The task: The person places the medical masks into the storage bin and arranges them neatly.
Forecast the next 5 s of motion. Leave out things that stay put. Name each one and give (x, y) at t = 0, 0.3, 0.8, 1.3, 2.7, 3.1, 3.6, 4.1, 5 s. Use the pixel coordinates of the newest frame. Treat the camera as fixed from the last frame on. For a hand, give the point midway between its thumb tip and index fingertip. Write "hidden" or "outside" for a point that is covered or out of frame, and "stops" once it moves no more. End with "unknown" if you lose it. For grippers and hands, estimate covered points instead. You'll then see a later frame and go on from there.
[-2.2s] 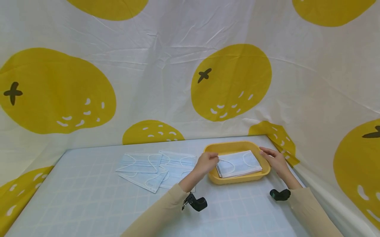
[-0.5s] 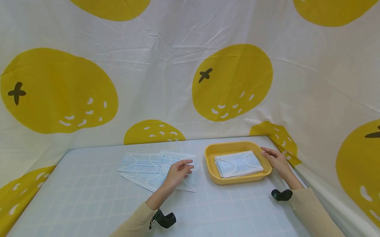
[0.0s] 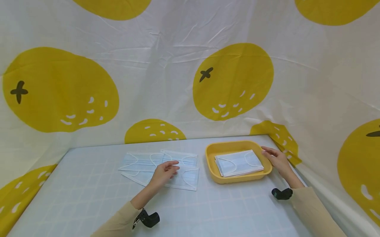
left hand: (176, 167) (170, 170) (158, 169) (145, 166) (123, 156) (120, 154) (119, 156) (120, 159) (123, 162)

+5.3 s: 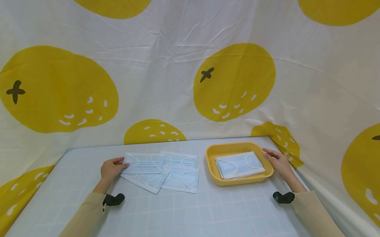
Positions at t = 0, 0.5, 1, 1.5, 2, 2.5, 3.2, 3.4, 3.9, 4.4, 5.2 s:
light blue medical mask: (143, 163) (143, 164) (142, 164) (141, 166) (142, 165) (143, 162) (155, 163) (159, 163) (170, 160) (182, 158) (197, 156)
left hand: (122, 163) (121, 161) (119, 162) (117, 165) (119, 166) (118, 164) (131, 164) (135, 164) (146, 161) (157, 158) (173, 155)

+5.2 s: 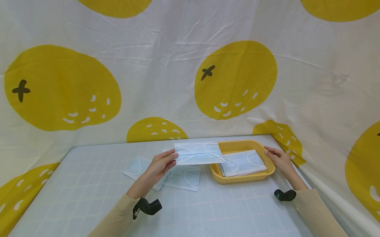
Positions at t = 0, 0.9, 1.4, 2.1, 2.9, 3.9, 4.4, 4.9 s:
light blue medical mask: (198, 153) (217, 154) (223, 153) (236, 153) (243, 152) (245, 157) (244, 158) (241, 159)
left hand: (175, 153) (196, 153) (204, 153) (218, 152) (228, 152) (231, 155) (229, 157) (223, 157)

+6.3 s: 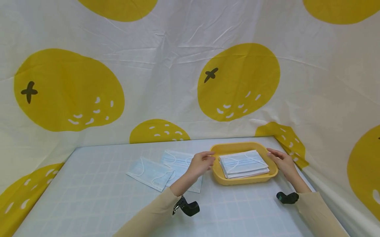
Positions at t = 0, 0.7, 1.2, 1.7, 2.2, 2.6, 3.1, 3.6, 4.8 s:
left hand: (215, 157) (199, 161) (186, 156) (178, 160) (165, 158) (157, 160) (148, 160) (138, 162) (133, 162)

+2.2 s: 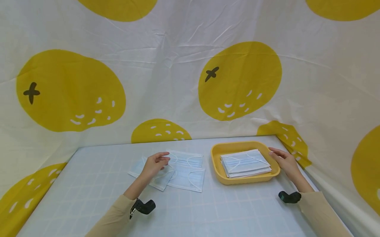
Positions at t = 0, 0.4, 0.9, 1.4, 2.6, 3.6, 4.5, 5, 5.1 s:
left hand: (166, 158) (158, 159) (149, 160) (140, 161) (135, 162) (135, 164) (135, 166) (132, 167) (131, 167)

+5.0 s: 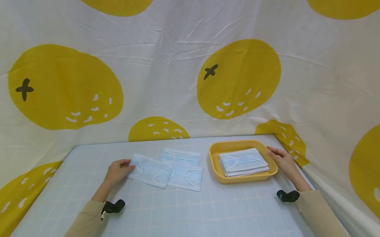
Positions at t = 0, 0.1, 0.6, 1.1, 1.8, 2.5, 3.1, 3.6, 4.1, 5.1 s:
light blue medical mask: (151, 171) (150, 171) (145, 168) (146, 162) (153, 160) (169, 162) (183, 159) (196, 153) (209, 152) (224, 150)
left hand: (130, 165) (128, 165) (123, 163) (121, 159) (130, 155) (146, 157) (158, 153) (174, 147) (188, 146) (204, 148)

